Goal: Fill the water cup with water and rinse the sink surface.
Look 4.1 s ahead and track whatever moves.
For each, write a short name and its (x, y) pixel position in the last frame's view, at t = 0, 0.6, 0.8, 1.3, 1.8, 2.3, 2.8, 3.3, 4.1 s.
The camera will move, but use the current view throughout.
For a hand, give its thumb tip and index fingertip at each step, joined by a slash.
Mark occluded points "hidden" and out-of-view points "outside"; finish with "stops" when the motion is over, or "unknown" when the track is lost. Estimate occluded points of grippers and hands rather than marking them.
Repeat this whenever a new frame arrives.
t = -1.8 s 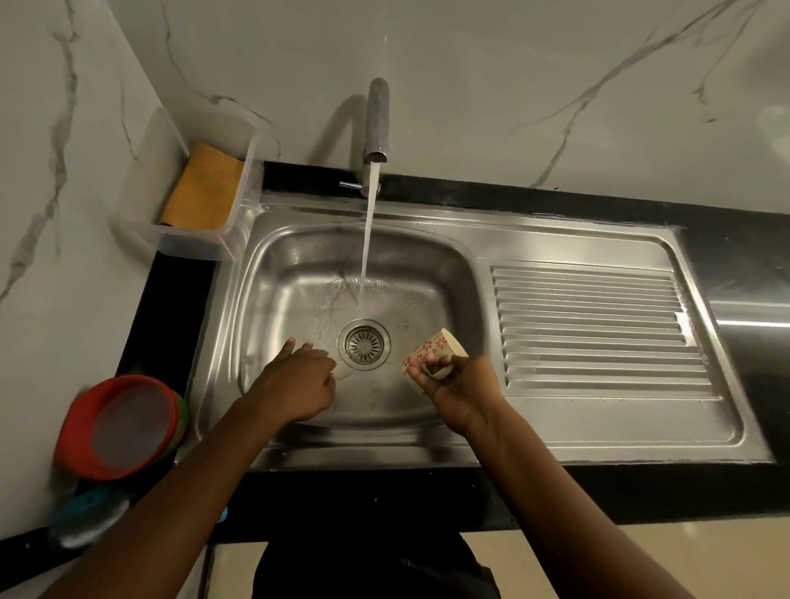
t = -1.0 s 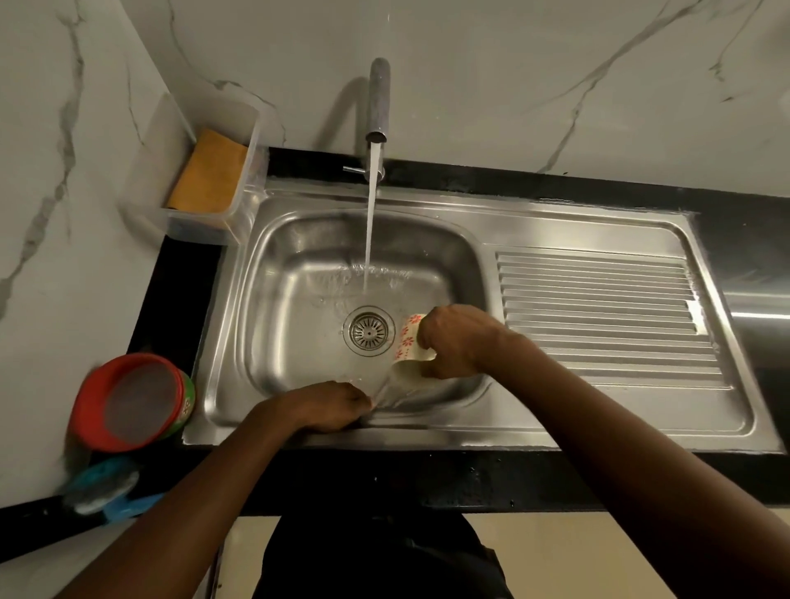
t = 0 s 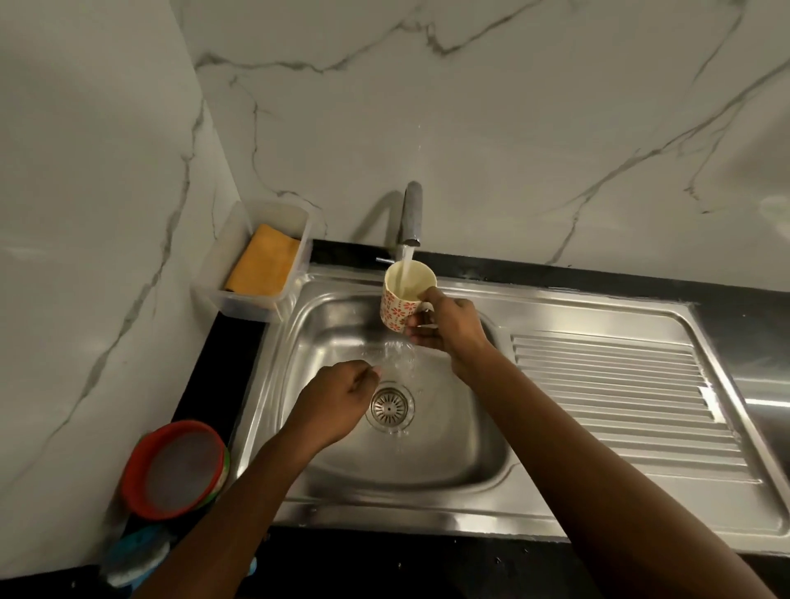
floral patterned mug: (406, 298) (409, 286) (408, 285) (407, 285) (458, 318) (755, 460) outside outside (785, 459)
left hand: (377, 366)/(373, 390) (392, 332)/(380, 361) (394, 333)/(380, 363) (387, 331)/(376, 360) (431, 378)/(435, 388) (685, 509)/(676, 460) (763, 520)/(754, 491) (754, 520)/(736, 474) (635, 453)/(598, 413)
right hand: (425, 297)/(415, 309) (427, 282)/(420, 295) (425, 280)/(417, 294) (425, 281)/(418, 293) (483, 315)/(469, 327) (785, 457)/(772, 482) outside outside outside

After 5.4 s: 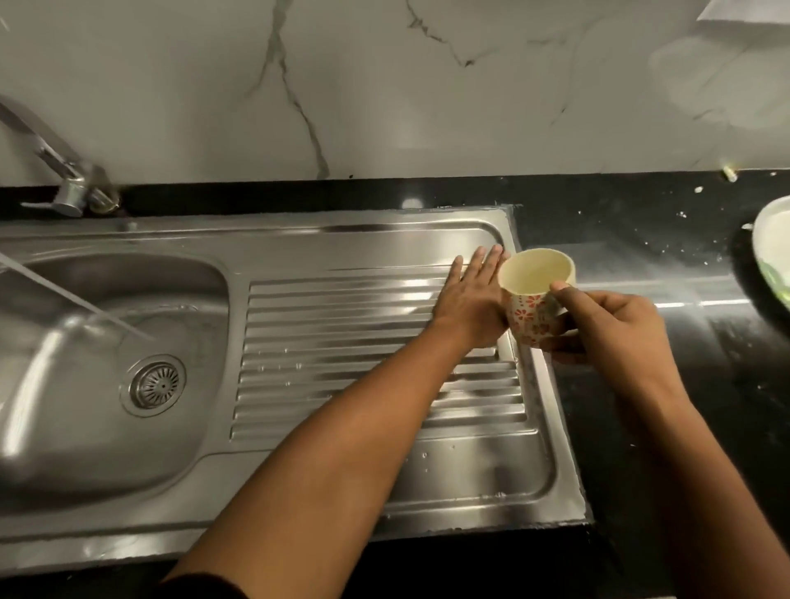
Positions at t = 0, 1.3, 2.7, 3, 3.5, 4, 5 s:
floral patterned mug: (536, 295) (346, 235) (190, 280) (100, 335) (65, 404) outside (5, 418)
left hand: (514, 310)/(505, 257) (313, 270)/(294, 241) (150, 345)/(159, 330) (7, 395)/(50, 419) outside outside outside
right hand: (555, 283)/(545, 309) (339, 219)/(363, 236) (186, 250)/(205, 273) (69, 309)/(118, 330) (35, 401)/(95, 401) outside outside/(15, 421)

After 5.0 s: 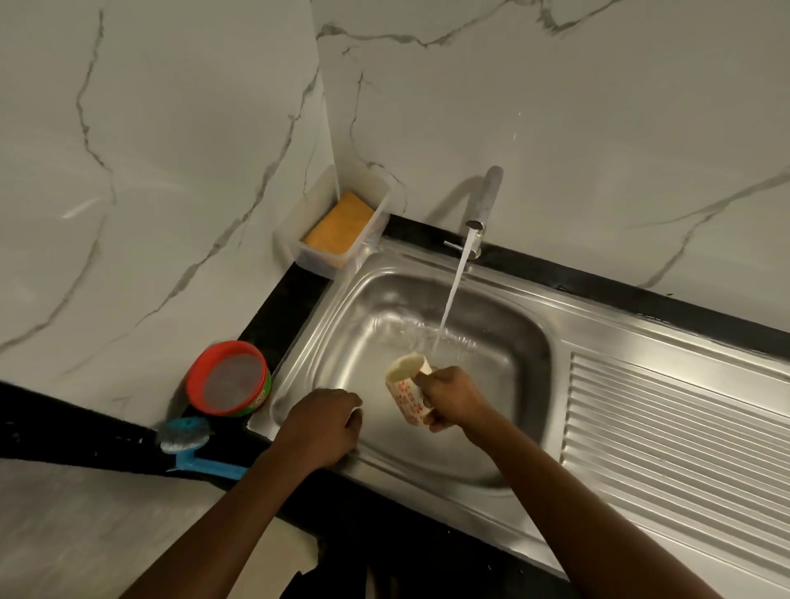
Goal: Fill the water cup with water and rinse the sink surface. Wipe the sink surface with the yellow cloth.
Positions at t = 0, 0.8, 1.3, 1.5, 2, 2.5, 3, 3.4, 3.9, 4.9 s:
floral patterned mug: (410, 388) (459, 407) (483, 399) (494, 395) (386, 345) (272, 298) (268, 310) stops
left hand: (360, 408)/(362, 396) (386, 399)/(387, 394) (374, 405)/(377, 398) (375, 404)/(378, 397) (345, 391)/(351, 397) (307, 378)/(315, 387) (295, 365)/(303, 374) (293, 343)/(304, 350) (303, 324)/(313, 321) (346, 322)/(356, 327)
right hand: (419, 376)/(421, 394) (479, 405)/(473, 408) (484, 430)/(494, 415) (508, 418)/(507, 402) (401, 335)/(415, 354) (285, 283)/(302, 303) (276, 290)/(293, 306) (271, 248)/(289, 257) (338, 232)/(328, 212) (421, 234)/(416, 236)

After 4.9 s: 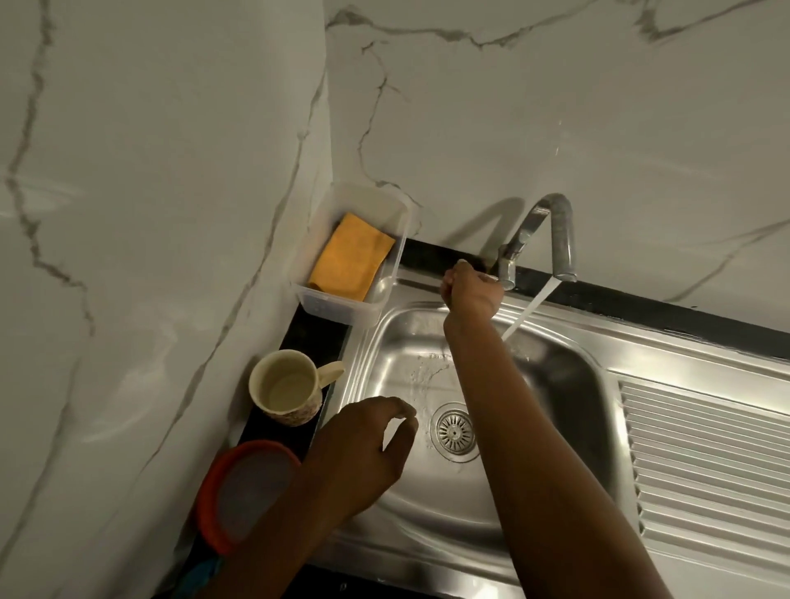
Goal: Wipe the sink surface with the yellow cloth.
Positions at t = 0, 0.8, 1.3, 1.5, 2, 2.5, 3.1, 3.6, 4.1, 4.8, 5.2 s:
yellow cloth: (351, 257) (351, 257) (351, 257) (340, 262) (344, 269) (335, 256) (631, 453) outside outside outside outside
left hand: (419, 413)/(419, 407) (422, 397)/(422, 392) (405, 426)/(407, 415) (394, 437)/(397, 424) (380, 436)/(385, 418) (392, 432)/(396, 419) (532, 541)/(524, 516) outside outside outside outside
right hand: (458, 269)/(456, 273) (472, 266)/(482, 256) (349, 272)/(332, 250) (349, 262)/(335, 235) (352, 256)/(351, 246) (361, 225)/(365, 219) (686, 446)/(671, 442) outside outside outside outside

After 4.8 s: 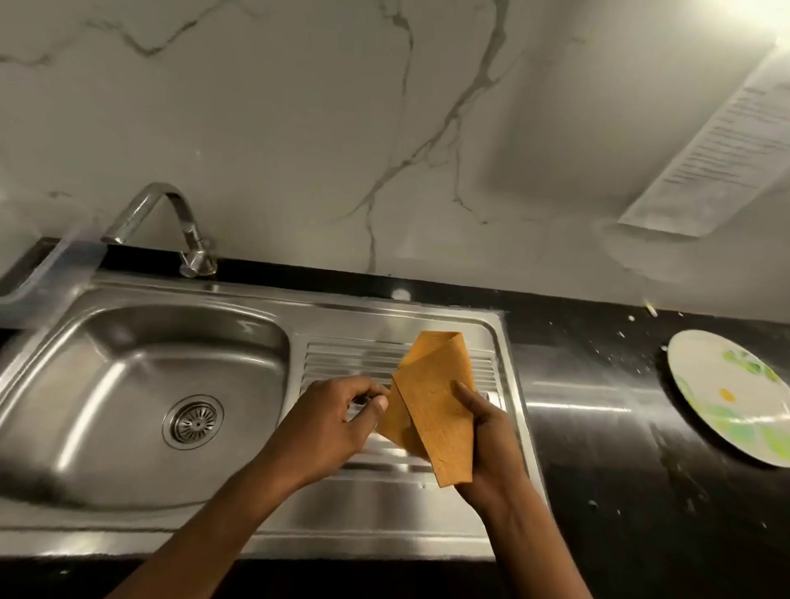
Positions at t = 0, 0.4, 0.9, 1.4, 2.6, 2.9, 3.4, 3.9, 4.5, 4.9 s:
yellow cloth: (432, 401) (487, 321) (447, 302) (307, 287) (500, 370) (521, 447) (519, 545) (332, 556) (422, 473) (493, 487)
left hand: (385, 398)/(394, 394) (373, 377)/(381, 371) (309, 370)/(319, 366) (278, 386)/(290, 383) (403, 431)/(411, 425) (408, 457)/(417, 452) (337, 548)/(349, 546) (264, 558)/(278, 560) (284, 511)/(299, 472) (335, 493)/(348, 470)
right hand: (452, 392)/(441, 392) (497, 313)/(495, 308) (421, 305)/(437, 291) (290, 300)/(289, 283) (506, 396)/(495, 372) (522, 479)/(511, 444) (505, 578)/(506, 530) (304, 595)/(322, 534) (454, 462)/(441, 443) (508, 487)/(532, 453)

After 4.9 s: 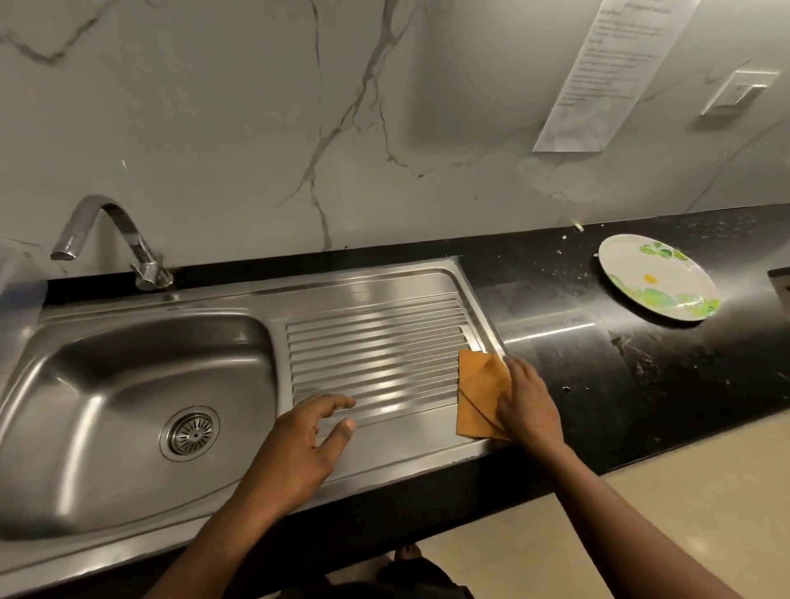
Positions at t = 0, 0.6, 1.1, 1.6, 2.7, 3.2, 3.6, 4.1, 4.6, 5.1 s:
yellow cloth: (483, 394) (474, 398) (373, 420) (300, 418) (428, 350) (445, 354) (409, 349) (296, 383) (433, 300) (409, 310)
left hand: (351, 420)/(357, 399) (344, 417)/(351, 400) (329, 435)/(338, 417) (328, 440)/(336, 425) (348, 383)/(347, 366) (342, 386)/(346, 374) (328, 383)/(335, 370) (301, 374)/(307, 353) (317, 367)/(317, 345) (321, 371)/(326, 354)
right hand: (494, 389)/(507, 357) (449, 412)/(473, 379) (345, 448)/(364, 403) (294, 483)/(291, 428) (452, 354)/(436, 338) (440, 375)/(457, 329) (399, 366)/(418, 340) (275, 428)/(262, 389) (428, 291)/(428, 279) (397, 329)/(407, 306)

